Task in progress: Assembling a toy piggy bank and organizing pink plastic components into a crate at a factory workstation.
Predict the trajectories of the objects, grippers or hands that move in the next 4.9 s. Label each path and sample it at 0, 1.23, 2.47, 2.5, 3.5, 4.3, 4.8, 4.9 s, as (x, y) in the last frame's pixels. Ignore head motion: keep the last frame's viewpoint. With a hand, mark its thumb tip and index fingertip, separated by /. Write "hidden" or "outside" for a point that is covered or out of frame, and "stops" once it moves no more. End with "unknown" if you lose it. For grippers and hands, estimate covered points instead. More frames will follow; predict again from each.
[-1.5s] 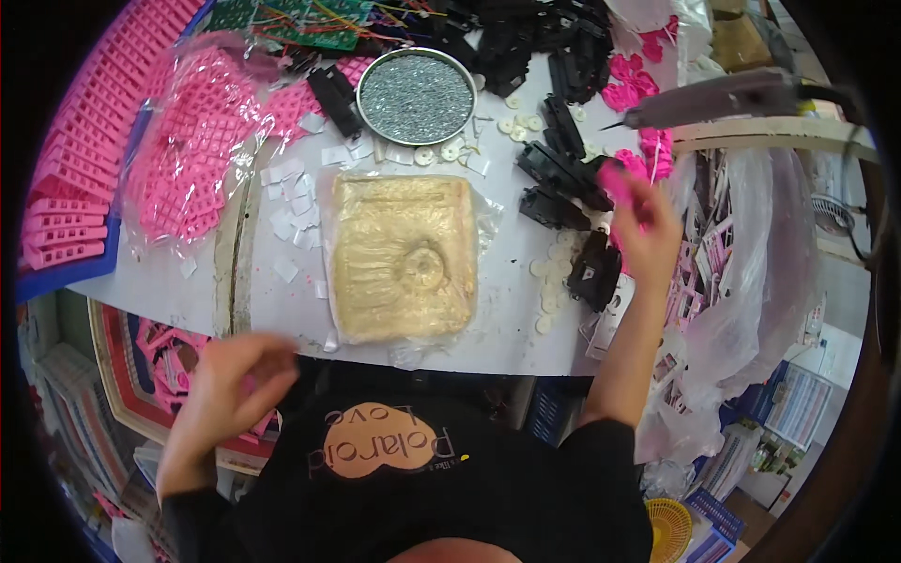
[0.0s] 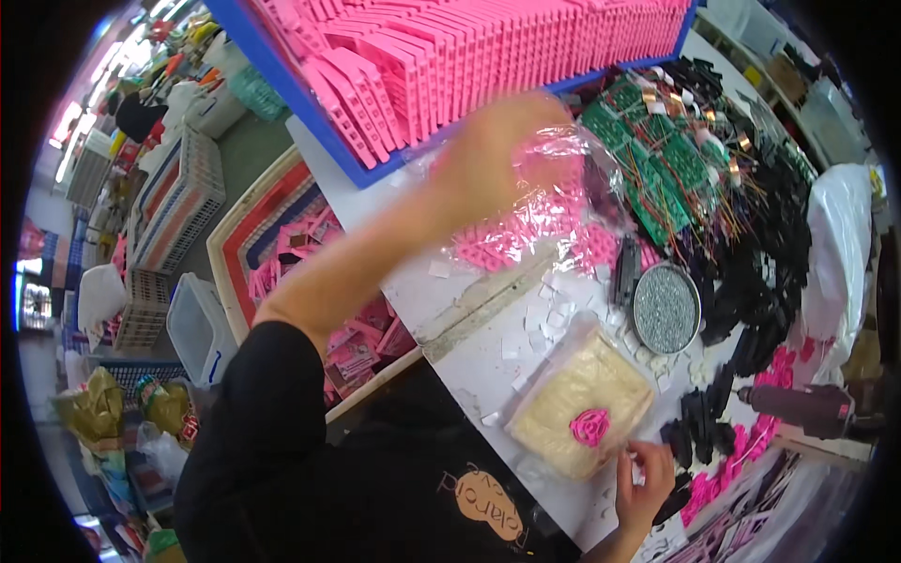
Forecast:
left hand: (577, 198)/(569, 150) (506, 7)/outside (559, 80)/(546, 13) (566, 65)/(547, 2) unknown
right hand: (623, 456)/(632, 450) (586, 487)/(592, 486) (746, 151)/(750, 149) (743, 118)/(747, 119) (719, 62)/(717, 62) outside outside outside

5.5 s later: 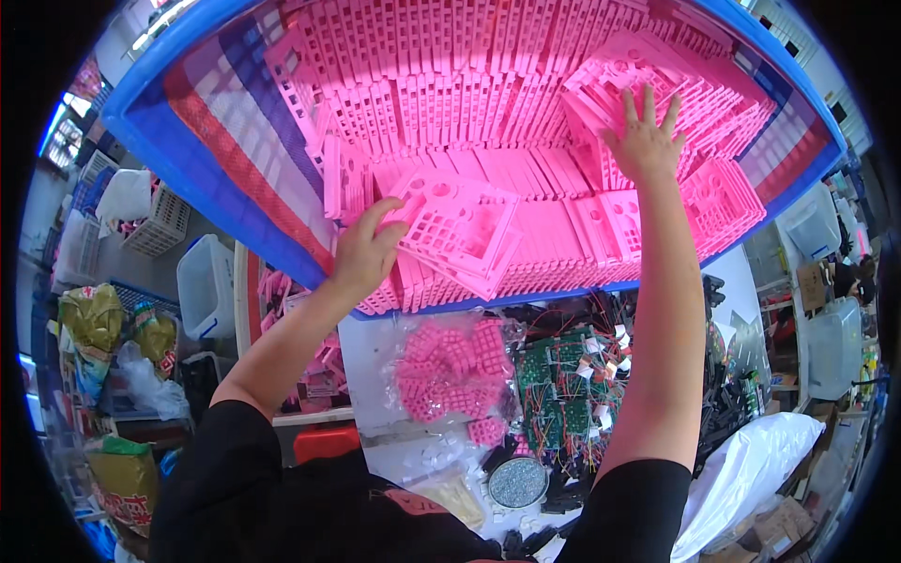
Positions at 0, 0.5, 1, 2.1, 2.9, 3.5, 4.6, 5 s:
small stack of pink plastic panels: (453, 229) (498, 272) (490, 230) (439, 270) stops
thick stack of pink plastic panels: (676, 87) (676, 87) (676, 87) (690, 101) (695, 143) (471, 197) (469, 196) (470, 208)
left hand: (392, 243)/(403, 227) (437, 243)/(449, 236) (454, 178)/(461, 183) (663, 132)/(631, 65) (625, 151)/(616, 134) (400, 179)/(430, 191) (408, 253)/(371, 137) (434, 225)/(431, 169)
right hand: (607, 129)/(628, 88) (525, 229)/(524, 202) (530, 240)/(520, 227) (698, 122)/(713, 127) (692, 214)/(733, 200) (481, 206)/(493, 139) (381, 162)/(392, 154) (542, 279)/(573, 266)

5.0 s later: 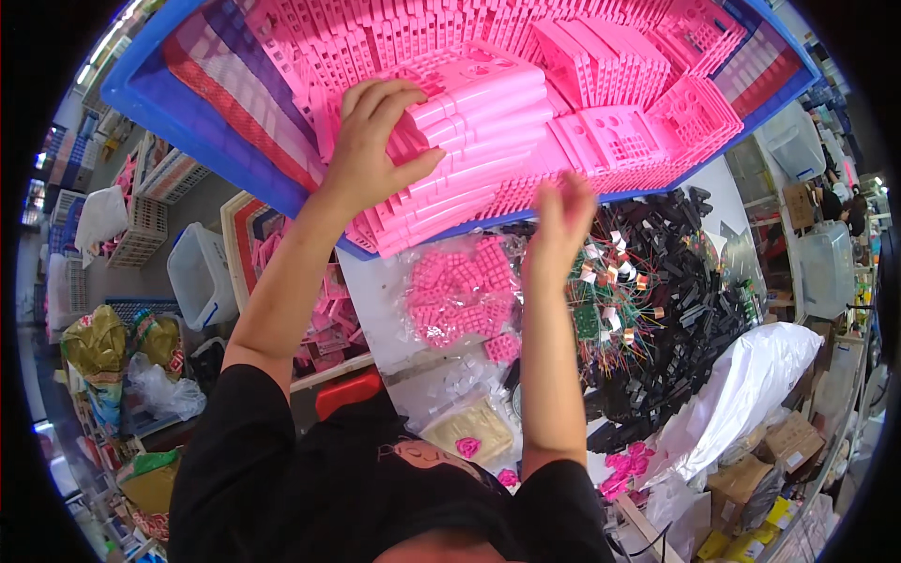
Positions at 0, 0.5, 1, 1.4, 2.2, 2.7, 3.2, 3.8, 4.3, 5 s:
small stack of pink plastic panels: (429, 214) (402, 197) (413, 186) (410, 176) (433, 178) stops
thick stack of pink plastic panels: (465, 127) (421, 109) (394, 110) (385, 107) (377, 113) (389, 120) (375, 117) stops
small stack of pink plastic panels: (700, 31) (700, 31) (700, 31) (700, 31) (700, 31) (700, 31) (700, 31) (695, 33) (709, 152) (565, 128)
left hand: (430, 148)/(422, 97) (374, 148)/(359, 107) (356, 166)/(344, 116) (335, 139)/(318, 100) (340, 176)/(314, 100) (349, 151)/(326, 81) (511, 228)/(525, 162) (519, 229)/(526, 177) (542, 132)/(617, 199) (531, 148)/(488, 124)
right hand: (537, 185)/(564, 173) (394, 199)/(443, 176) (415, 172)/(442, 166) (415, 187)/(458, 160) (409, 148)/(462, 80) (516, 160)/(540, 129) (673, 84)/(706, 84) (693, 35)/(722, 53) (709, 197)/(709, 153) (559, 142)/(597, 138)

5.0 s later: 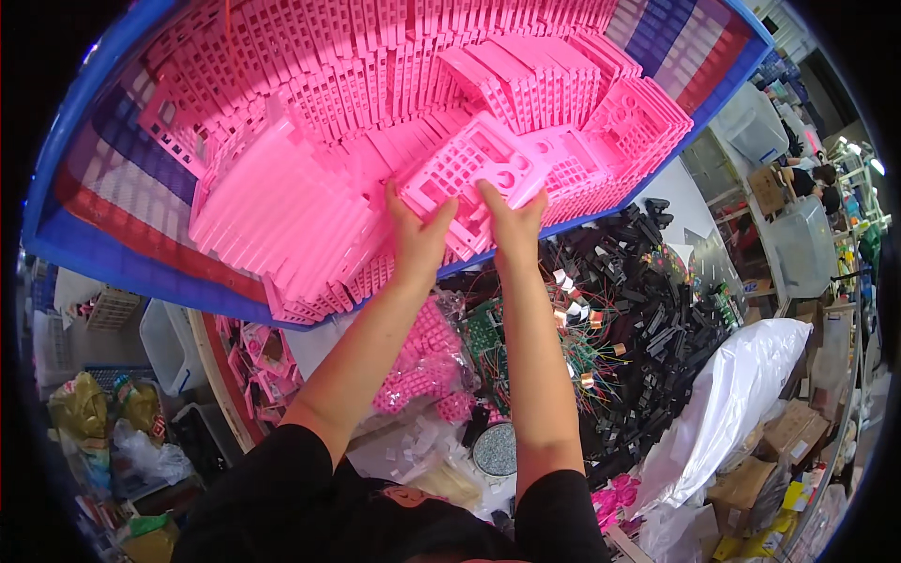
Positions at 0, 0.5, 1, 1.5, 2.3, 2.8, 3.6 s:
small stack of pink plastic panels: (472, 176) (467, 158) (474, 160) (479, 167) stops
small stack of pink plastic panels: (563, 158) (563, 158) (562, 154) (569, 155) (555, 279) (458, 151) (458, 160)
left hand: (449, 200)/(405, 178) (458, 239)/(443, 183) (440, 225)/(426, 185) (439, 226)/(431, 186) (458, 195)/(502, 203) (426, 168)/(380, 144) (444, 190)/(371, 152)
right hand: (480, 186)/(529, 171) (525, 211)/(558, 168) (529, 210)/(557, 172) (536, 191)/(546, 158) (606, 237)/(595, 210) (477, 185)/(518, 166) (642, 135)/(689, 139)

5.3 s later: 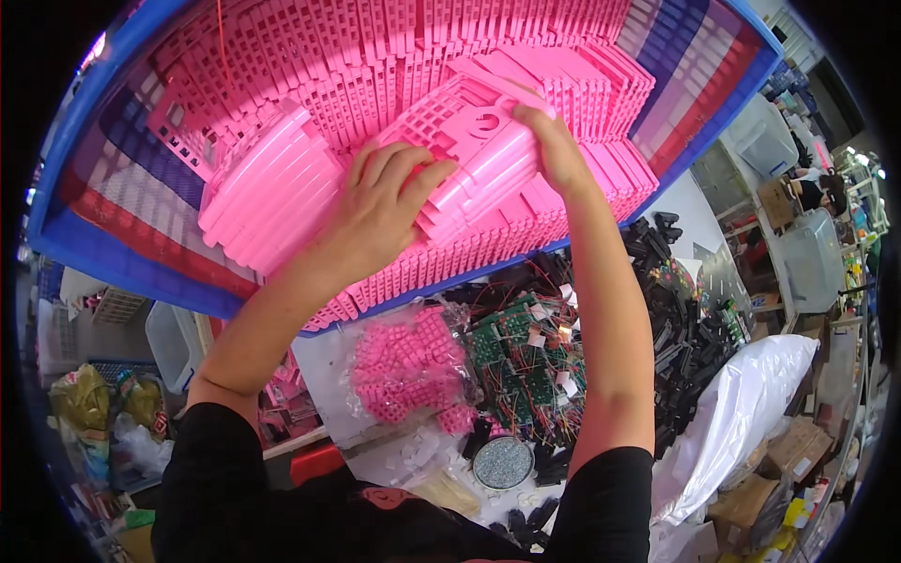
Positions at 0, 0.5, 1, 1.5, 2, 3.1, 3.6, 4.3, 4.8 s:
small stack of pink plastic panels: (472, 204) (459, 207) (466, 199) (468, 187) (479, 165) (408, 157) stops
small stack of pink plastic panels: (467, 176) (460, 178) (466, 166) (469, 156) (477, 136) (404, 128) stops
small stack of pink plastic panels: (462, 134) (452, 134) (462, 124) (468, 109) (474, 95) (401, 95) stops
thick stack of pink plastic panels: (563, 84) (563, 84) (563, 84) (563, 84) (563, 84) (546, 95) (541, 87) (575, 80) (585, 169)
left hand: (420, 229)/(448, 166) (443, 235)/(436, 150) (438, 186)/(432, 132) (434, 181)/(432, 131) (434, 173)/(439, 114) (537, 145)/(504, 106) (545, 119)/(489, 84) (580, 119)/(535, 45) (524, 111)/(529, 131)
right hand: (515, 104)/(506, 98) (530, 197)/(523, 197) (480, 195)/(475, 203) (474, 190)/(466, 191) (472, 177)/(457, 168) (585, 119)/(620, 102) (590, 109)/(612, 86) (612, 135)/(614, 121) (645, 234)/(673, 157)

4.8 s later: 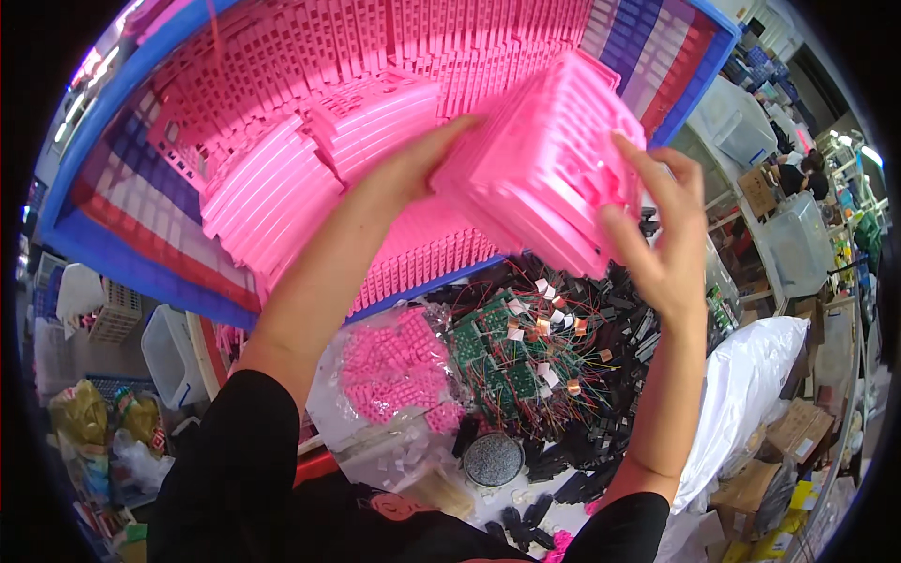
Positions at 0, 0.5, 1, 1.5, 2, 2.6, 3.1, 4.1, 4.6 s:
thick stack of pink plastic panels: (542, 162) (463, 175) (446, 175) (442, 173) (446, 181) stops
small stack of pink plastic panels: hidden (585, 88) (585, 88) (585, 88) (582, 91) (519, 122) (516, 123) (625, 197) (262, 413)
left hand: (487, 114)/(496, 134) (428, 165)/(447, 178) (376, 235)/(417, 243) (382, 208)/(381, 182) (428, 341)/(387, 268) (396, 348)/(386, 290) (392, 351)/(382, 291) (484, 355)/(435, 235) (361, 342)/(276, 285)
right hand: (598, 213)/(621, 140) (449, 172)/(476, 118) (400, 180)/(438, 125) (431, 236)/(461, 228) (583, 110)/(612, 105) (538, 144)/(529, 114) (497, 150)/(497, 104) (645, 247)/(650, 212) (422, 283)/(422, 238)

